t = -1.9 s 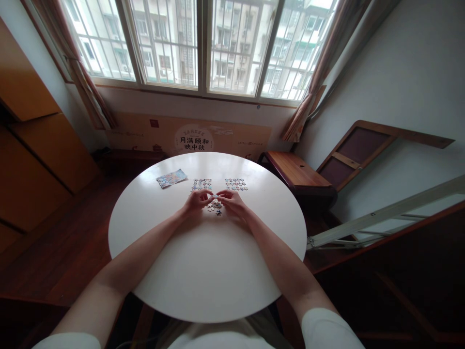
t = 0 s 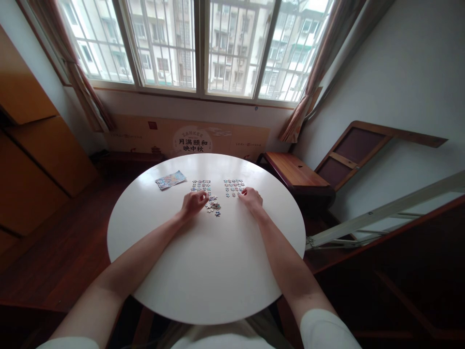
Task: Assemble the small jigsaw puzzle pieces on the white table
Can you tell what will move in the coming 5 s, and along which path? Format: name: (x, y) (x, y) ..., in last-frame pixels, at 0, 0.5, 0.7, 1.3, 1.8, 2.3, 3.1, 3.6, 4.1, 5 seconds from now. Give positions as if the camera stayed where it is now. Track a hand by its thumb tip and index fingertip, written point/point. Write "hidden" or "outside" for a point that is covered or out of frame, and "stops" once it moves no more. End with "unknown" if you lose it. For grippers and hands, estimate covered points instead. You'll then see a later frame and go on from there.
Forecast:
left hand: (208, 195)/(206, 201) (208, 195)/(206, 201) (208, 195)/(206, 200) (208, 195)/(206, 201) (208, 196)/(206, 201) (209, 196)/(207, 201) (212, 199)/(213, 198) stops
right hand: (240, 196)/(242, 194) (241, 197)/(240, 195) (241, 196)/(239, 196) (240, 196)/(239, 196) (226, 198)/(224, 198) (218, 209)/(219, 205) (217, 201)/(216, 197) stops

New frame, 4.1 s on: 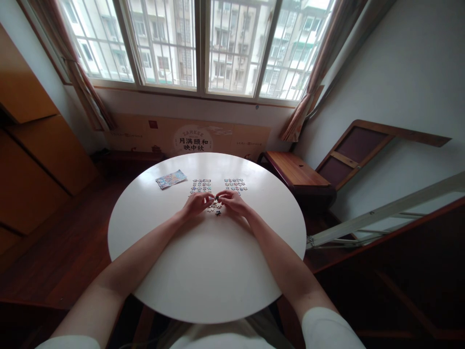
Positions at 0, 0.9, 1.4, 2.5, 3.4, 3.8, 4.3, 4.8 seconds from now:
small jigsaw piece: (216, 197) (215, 197) (215, 197) (215, 197) (214, 197) (195, 186) (199, 196) (199, 197)
left hand: (213, 201)/(215, 199) (213, 199)/(213, 199) (213, 200)/(213, 200) (212, 200)/(213, 200) (212, 198)/(211, 199) (195, 188)/(195, 189) (197, 197)/(196, 197) (200, 199)/(199, 196)

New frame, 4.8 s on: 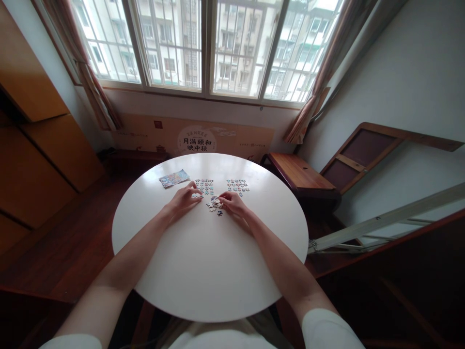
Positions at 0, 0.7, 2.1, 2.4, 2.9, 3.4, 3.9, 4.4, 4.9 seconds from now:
small dark jigsaw piece: hidden hidden (217, 201) (217, 201) (220, 196) (226, 190) (228, 187) (220, 194) (219, 195)
left hand: (202, 199)/(201, 196) (201, 198)/(202, 196) (211, 202)/(212, 200) (213, 209)/(215, 200) (220, 215)/(220, 199) (224, 210)/(223, 197) (227, 209)/(230, 202) (218, 198)/(218, 196) (218, 198)/(217, 196)
right hand: (218, 199)/(218, 200) (218, 199)/(218, 200) (218, 204)/(216, 201) (218, 205)/(215, 201) (223, 196)/(220, 197) (228, 190)/(226, 190) (231, 187)/(229, 187) (222, 194)/(222, 193) (222, 196)/(221, 194)

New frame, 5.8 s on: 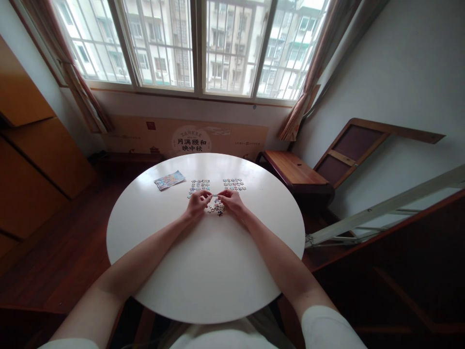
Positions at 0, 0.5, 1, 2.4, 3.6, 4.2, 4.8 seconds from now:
small dark jigsaw piece: (215, 195) (215, 195) (215, 195) (215, 195) (194, 187) (204, 200) (204, 198)
left hand: (213, 197)/(213, 196) (213, 196)/(213, 196) (213, 197)/(213, 196) (214, 197)/(213, 196) (194, 188)/(194, 187) (205, 202)/(205, 199) (204, 198)/(204, 200)

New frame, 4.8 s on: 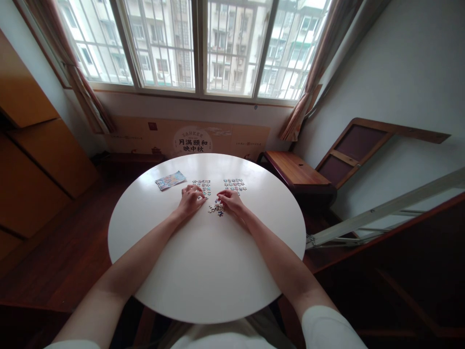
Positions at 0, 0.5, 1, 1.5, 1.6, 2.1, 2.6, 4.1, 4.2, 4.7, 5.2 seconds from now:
left hand: (205, 199)/(205, 200) (203, 197)/(203, 198) (201, 195)/(200, 195) (200, 197)/(200, 198) (199, 196)/(200, 199) (195, 196)/(195, 195) (191, 198)/(192, 198) (193, 198)/(193, 197) (194, 198)/(193, 197) (193, 188)/(191, 189) (209, 204)/(209, 205)

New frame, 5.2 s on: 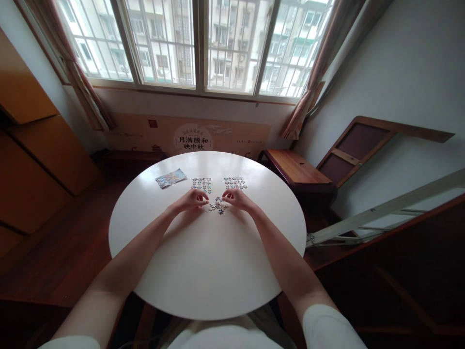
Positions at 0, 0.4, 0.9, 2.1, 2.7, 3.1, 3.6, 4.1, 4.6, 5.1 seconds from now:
small jigsaw piece: (224, 207) (225, 205) (220, 199) (214, 193) stops
left hand: (209, 202)/(209, 203) (209, 203)/(209, 204) (211, 199)/(212, 197) (215, 196)/(212, 196) (211, 195)/(212, 193) (211, 196)/(211, 195) stops
right hand: (222, 199)/(222, 199) (226, 209)/(225, 204) (220, 202)/(221, 199) (216, 197)/(216, 195) stops

